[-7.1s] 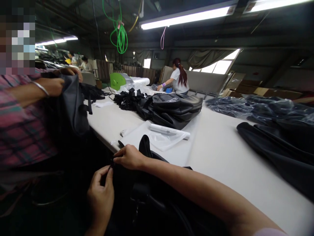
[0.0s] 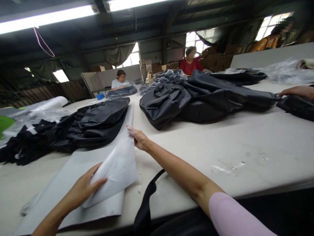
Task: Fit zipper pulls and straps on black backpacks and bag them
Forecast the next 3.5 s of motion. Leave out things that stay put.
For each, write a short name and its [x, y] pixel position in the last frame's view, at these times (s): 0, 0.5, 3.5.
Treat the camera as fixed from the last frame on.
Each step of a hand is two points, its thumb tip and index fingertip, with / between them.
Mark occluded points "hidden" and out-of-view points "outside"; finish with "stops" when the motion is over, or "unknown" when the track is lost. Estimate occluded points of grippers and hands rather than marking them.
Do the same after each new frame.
roll of clear plastic bags: [114, 172] [104, 170] [96, 166]
right hand: [123, 126]/[125, 132] [128, 145]/[133, 141] [128, 133]/[130, 136]

